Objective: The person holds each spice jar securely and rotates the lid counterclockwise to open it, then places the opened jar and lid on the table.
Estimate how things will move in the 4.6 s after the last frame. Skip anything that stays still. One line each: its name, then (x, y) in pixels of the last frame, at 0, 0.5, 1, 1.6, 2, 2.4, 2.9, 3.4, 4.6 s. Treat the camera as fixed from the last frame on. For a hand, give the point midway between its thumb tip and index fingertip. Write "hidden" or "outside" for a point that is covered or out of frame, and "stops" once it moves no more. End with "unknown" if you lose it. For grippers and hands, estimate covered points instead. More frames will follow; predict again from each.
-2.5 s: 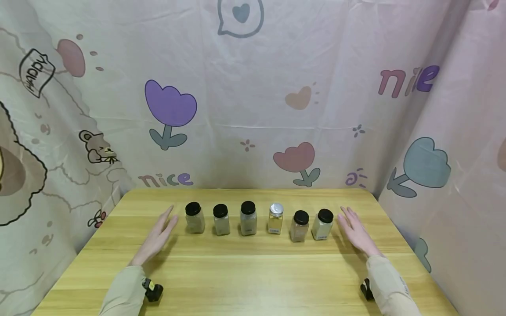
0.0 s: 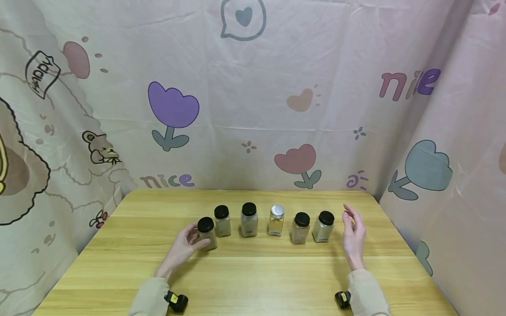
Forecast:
glass spice jar with brownish powder: (208, 237) (218, 239) (226, 242) (244, 244) (253, 245) stops
black jar lid with white liner: (206, 224) (216, 227) (225, 230) (244, 231) (253, 232) stops
left hand: (201, 235) (212, 238) (221, 241) (239, 244) (248, 244) (251, 245) stops
right hand: (343, 211) (313, 216) (287, 221) (262, 225) (250, 231) stops

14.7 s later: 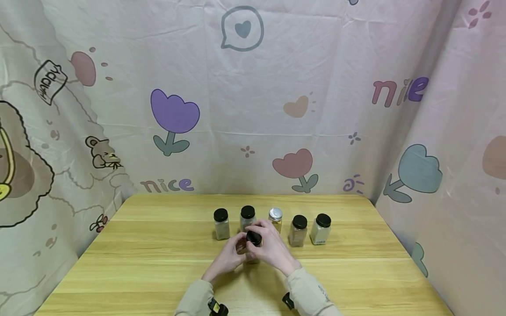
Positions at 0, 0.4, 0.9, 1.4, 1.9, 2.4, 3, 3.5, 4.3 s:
glass spice jar with brownish powder: (253, 249) (253, 249) (253, 249) (253, 249) (253, 250) (253, 250) (251, 250) (246, 250) (225, 248)
left hand: (250, 249) (251, 251) (251, 250) (251, 249) (251, 251) (251, 250) (249, 247) (245, 250) (221, 249)

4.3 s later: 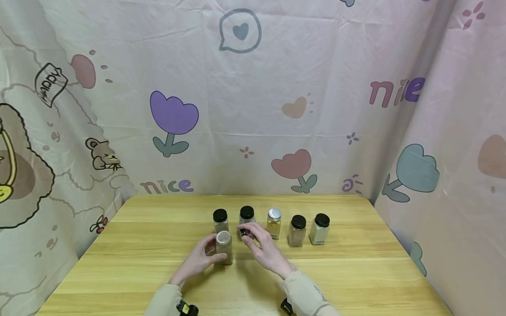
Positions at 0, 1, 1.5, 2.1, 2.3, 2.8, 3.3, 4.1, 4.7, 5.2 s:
glass spice jar with brownish powder: (225, 248) (202, 241) (196, 232) (196, 226) stops
black jar lid with white liner: (245, 233) (229, 248) (219, 255) (211, 254) (207, 256) (202, 253) (197, 253) (191, 251) stops
left hand: (220, 249) (195, 240) (189, 232) (188, 225) (188, 225) (177, 228) (169, 230) (170, 228) (167, 228) (162, 228)
right hand: (234, 235) (221, 252) (211, 259) (202, 258) (197, 259) (193, 257) (188, 255) (182, 253) (184, 254) (192, 254)

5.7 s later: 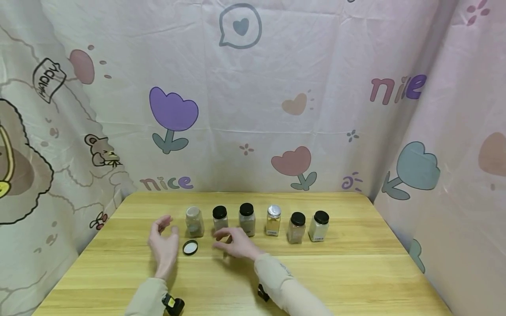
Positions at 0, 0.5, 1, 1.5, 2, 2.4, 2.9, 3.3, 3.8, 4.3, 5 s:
black-lidded jar with gray powder: (221, 220) (221, 220) (221, 220) (221, 220) (221, 221) (221, 221) (222, 225) (228, 233) (242, 242) (249, 245) (254, 246)
left hand: (164, 225) (179, 224) (200, 224) (209, 224) (212, 221) (213, 220) (217, 227) (224, 238) (239, 248) (248, 249) (251, 252)
right hand: (208, 243) (230, 237) (245, 240) (256, 238) (260, 239) (260, 239) (259, 239) (259, 239) (253, 239) (249, 240) (244, 239)

